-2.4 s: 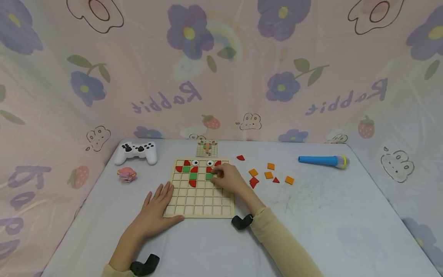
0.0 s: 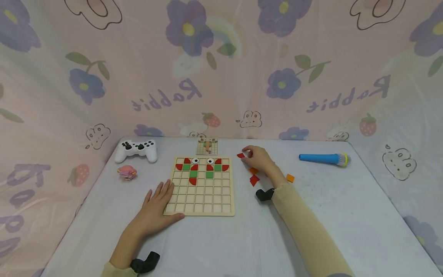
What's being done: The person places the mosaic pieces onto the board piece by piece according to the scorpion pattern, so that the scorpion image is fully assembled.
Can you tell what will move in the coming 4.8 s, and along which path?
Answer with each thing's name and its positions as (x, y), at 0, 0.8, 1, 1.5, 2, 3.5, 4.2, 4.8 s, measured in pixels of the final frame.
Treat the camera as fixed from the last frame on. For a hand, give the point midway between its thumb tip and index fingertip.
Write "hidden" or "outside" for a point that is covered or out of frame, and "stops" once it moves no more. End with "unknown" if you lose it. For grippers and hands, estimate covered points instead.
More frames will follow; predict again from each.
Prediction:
red quarter-circle tile: (241, 155) (239, 158) (235, 162) (221, 164) (213, 174) (209, 182) stops
right hand: (244, 156) (242, 159) (237, 162) (224, 167) (215, 176) (211, 182) (212, 181) (212, 175)

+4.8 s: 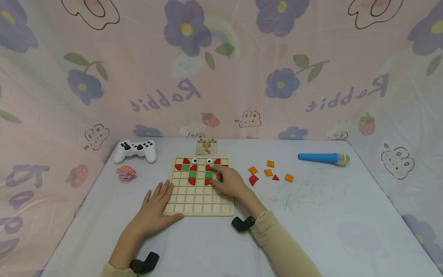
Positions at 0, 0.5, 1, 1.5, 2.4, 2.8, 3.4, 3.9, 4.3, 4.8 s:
orange square tile: (271, 164) (271, 164) (271, 164) (271, 164) (271, 165) (271, 163) (263, 160) (245, 157) (233, 158) (213, 161)
right hand: (211, 175) (212, 174) (243, 158) (274, 158) (276, 166) (275, 165) (268, 162) (250, 160) (237, 160) (217, 163)

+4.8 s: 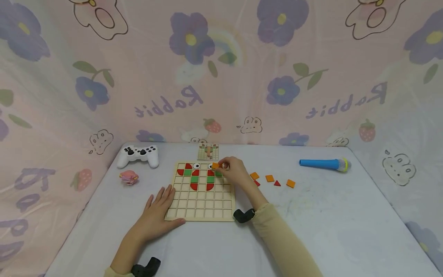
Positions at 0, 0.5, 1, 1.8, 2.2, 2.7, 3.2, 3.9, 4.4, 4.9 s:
orange square tile: (215, 165) (207, 168) (204, 171) stops
right hand: (218, 168) (209, 170) (207, 172) (206, 173) (206, 173) (211, 167) (245, 166) (292, 176) (294, 185) (294, 185)

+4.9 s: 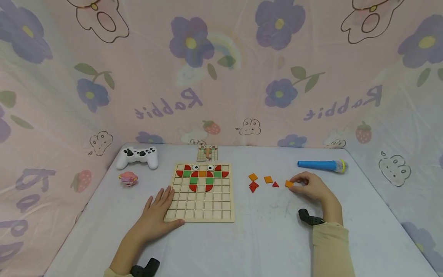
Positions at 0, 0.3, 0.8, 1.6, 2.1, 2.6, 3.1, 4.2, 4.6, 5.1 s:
orange square tile: (289, 184) (289, 183) (286, 178) (249, 171) (225, 172) (205, 174) (203, 179) stops
right hand: (293, 186) (293, 185) (289, 180) (253, 173) (225, 173) (207, 176) (203, 181) (204, 181) (225, 176) (263, 173)

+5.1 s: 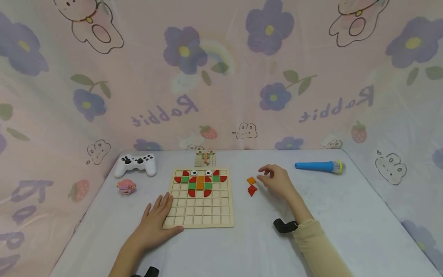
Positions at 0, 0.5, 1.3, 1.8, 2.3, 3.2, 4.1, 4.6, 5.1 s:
orange square tile: (266, 182) (266, 182) (266, 182) (266, 181) (268, 173) (248, 175) (204, 185) (201, 192) (200, 192)
right hand: (260, 175) (267, 178) (271, 184) (271, 183) (273, 176) (252, 178) (208, 186) (203, 193) (202, 194)

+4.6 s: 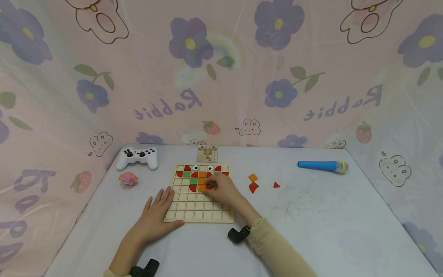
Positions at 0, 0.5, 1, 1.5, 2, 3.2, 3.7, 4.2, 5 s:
right hand: (204, 189) (204, 190) (204, 189) (221, 181) (254, 175) (256, 179) (258, 179) (258, 178) (254, 174)

